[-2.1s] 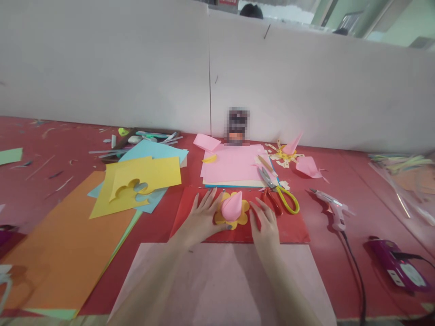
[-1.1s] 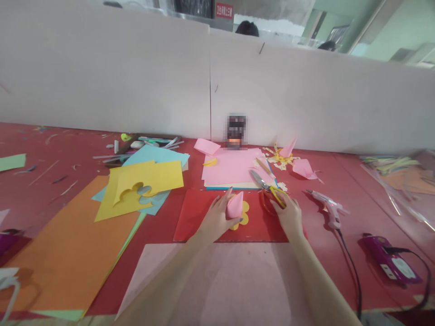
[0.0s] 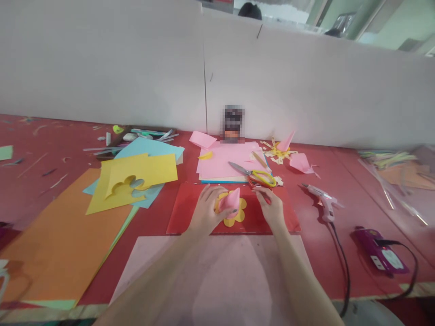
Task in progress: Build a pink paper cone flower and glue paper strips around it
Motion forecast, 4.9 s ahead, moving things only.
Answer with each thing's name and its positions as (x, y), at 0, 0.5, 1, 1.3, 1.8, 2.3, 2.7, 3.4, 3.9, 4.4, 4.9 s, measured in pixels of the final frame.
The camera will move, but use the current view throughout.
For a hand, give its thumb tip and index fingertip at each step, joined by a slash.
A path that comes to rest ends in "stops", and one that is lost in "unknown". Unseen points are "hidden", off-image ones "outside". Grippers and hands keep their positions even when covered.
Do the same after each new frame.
pink paper cone: (231, 201) (231, 198) (230, 198) (230, 198) (230, 197) (229, 197) (229, 198) (229, 198) (231, 190) stops
yellow paper flower cutout: (235, 214) (235, 214) (231, 211) (231, 212) (232, 208) (232, 207) (232, 207) (232, 208) (232, 208) (231, 201) (230, 198)
pink hot glue gun: (325, 199) (325, 199) (325, 199) (325, 199) (325, 199) (325, 199) (284, 193) (281, 195) (281, 194) (283, 193) (271, 197)
left hand: (235, 209)/(229, 194) (232, 204)/(230, 185) (231, 211)/(226, 188) (231, 212)/(226, 189) (230, 211)/(222, 184) unknown
right hand: (259, 192)/(255, 190) (258, 194)/(253, 192) (242, 203)/(239, 193) (241, 205)/(237, 195) (286, 194)/(282, 186) (326, 208)/(335, 209) (291, 207)/(292, 201) (277, 206)/(287, 201) (278, 205)/(287, 201) (278, 205)/(287, 201) (268, 208)/(278, 202)

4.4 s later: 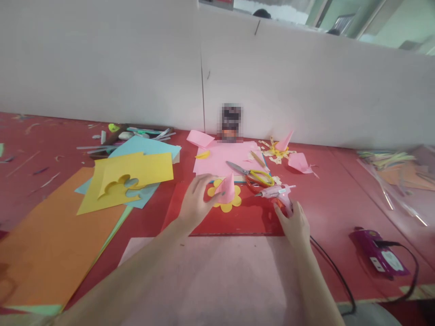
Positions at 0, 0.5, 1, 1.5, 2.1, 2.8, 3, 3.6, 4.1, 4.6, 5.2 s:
pink hot glue gun: (280, 194) (268, 197) (265, 196) (267, 197) (253, 201) (251, 202) (251, 202) (254, 202) (272, 198) stops
left hand: (223, 194)/(220, 181) (224, 215)/(223, 210) (224, 209)/(224, 209) (219, 207)/(220, 209) (220, 203)/(218, 208) (219, 203)/(217, 208) (219, 204)/(217, 208) (220, 205)/(217, 208) (222, 209)/(219, 207) (229, 220)/(230, 216) (227, 220)/(230, 216)
right hand: (275, 205)/(285, 202) (265, 209)/(276, 202) (263, 209)/(273, 203) (264, 208)/(275, 202) (256, 212)/(264, 206) (257, 213)/(261, 206) (258, 214)/(262, 206) (260, 213)/(264, 207) (268, 209)/(281, 203) stops

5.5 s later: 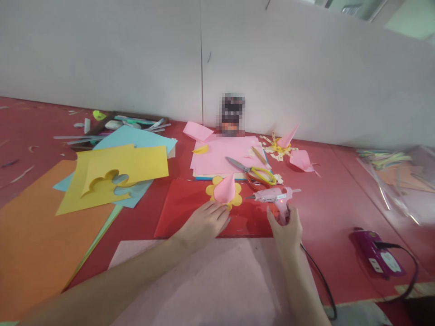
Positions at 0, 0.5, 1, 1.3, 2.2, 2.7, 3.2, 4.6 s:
left hand: (227, 218)/(229, 215) (226, 211)/(227, 212) (224, 208)/(225, 208) (226, 176)/(225, 170) (231, 175)/(232, 170) (222, 219)/(219, 211) unknown

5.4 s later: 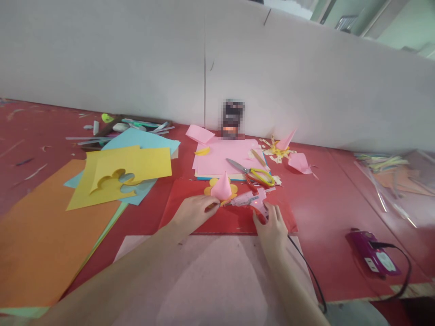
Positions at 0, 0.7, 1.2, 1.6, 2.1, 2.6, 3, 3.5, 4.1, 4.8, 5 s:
pink hot glue gun: (254, 200) (256, 199) (260, 198) (272, 196) stops
left hand: (216, 205)/(217, 207) (216, 206)/(217, 207) (218, 207)/(220, 208) (222, 210)/(221, 210) (224, 216)/(225, 214) (229, 220)/(231, 212) (231, 222)/(233, 211) (225, 179)/(225, 170) (228, 167)/(232, 164) (222, 211)/(219, 205) (222, 211)/(218, 205)
right hand: (257, 211)/(262, 204) (260, 211)/(264, 204) (259, 209)/(268, 203) (267, 208)/(279, 203) stops

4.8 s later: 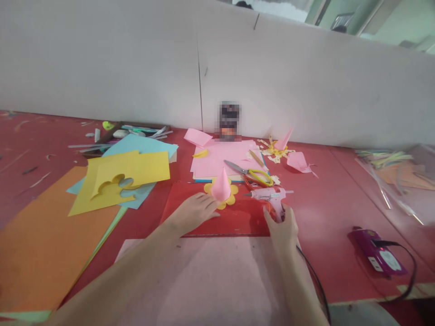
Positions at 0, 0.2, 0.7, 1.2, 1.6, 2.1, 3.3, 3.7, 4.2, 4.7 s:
pink hot glue gun: (271, 196) (272, 196) (270, 197) (255, 199) (259, 199) (254, 198) (267, 196) (275, 196) stops
left hand: (220, 213)/(217, 207) (221, 213)/(217, 207) (216, 205)/(218, 206) (214, 203)/(218, 205) (213, 202)/(217, 204) (213, 203)/(217, 204) (215, 203)/(218, 204) (225, 214)/(228, 205) (226, 214)/(228, 204) (228, 212)/(231, 202)
right hand: (267, 209)/(280, 202) (267, 209)/(279, 203) (264, 209)/(277, 203) (255, 211)/(263, 205) (258, 211)/(267, 206) (256, 211)/(263, 205) (265, 210)/(275, 205) (271, 209)/(282, 205) stops

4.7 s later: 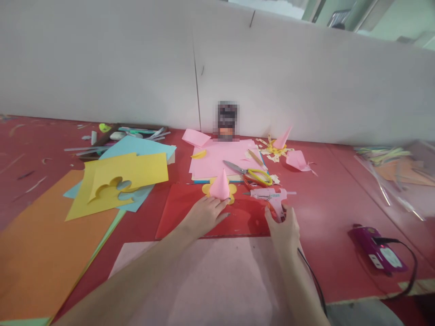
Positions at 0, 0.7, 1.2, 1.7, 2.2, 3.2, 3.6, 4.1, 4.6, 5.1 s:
pink paper cone: (221, 187) (223, 189) (221, 172) (219, 186) (221, 191) (221, 186) stops
yellow paper flower cutout: (221, 196) (224, 200) (226, 184) (219, 198) (221, 202) (222, 199) (221, 197) stops
pink hot glue gun: (273, 196) (272, 196) (274, 195) (274, 195) (274, 195) (274, 195) (275, 195) (275, 195) (264, 198) (251, 199)
left hand: (228, 213)/(230, 203) (225, 170)/(224, 170) (207, 150)/(206, 151) (217, 166)/(218, 165) (216, 187)/(214, 184) (215, 200)/(215, 194) (219, 207)/(215, 206) (216, 205)/(217, 209) (213, 204)/(216, 206) (214, 204)/(216, 205)
right hand: (268, 209)/(280, 203) (269, 208)/(280, 202) (269, 207)/(280, 202) (269, 207)/(280, 202) (269, 207)/(280, 203) (269, 207)/(280, 203) (269, 207)/(281, 204) (269, 208)/(281, 203) (261, 211)/(272, 205) (252, 212)/(259, 205)

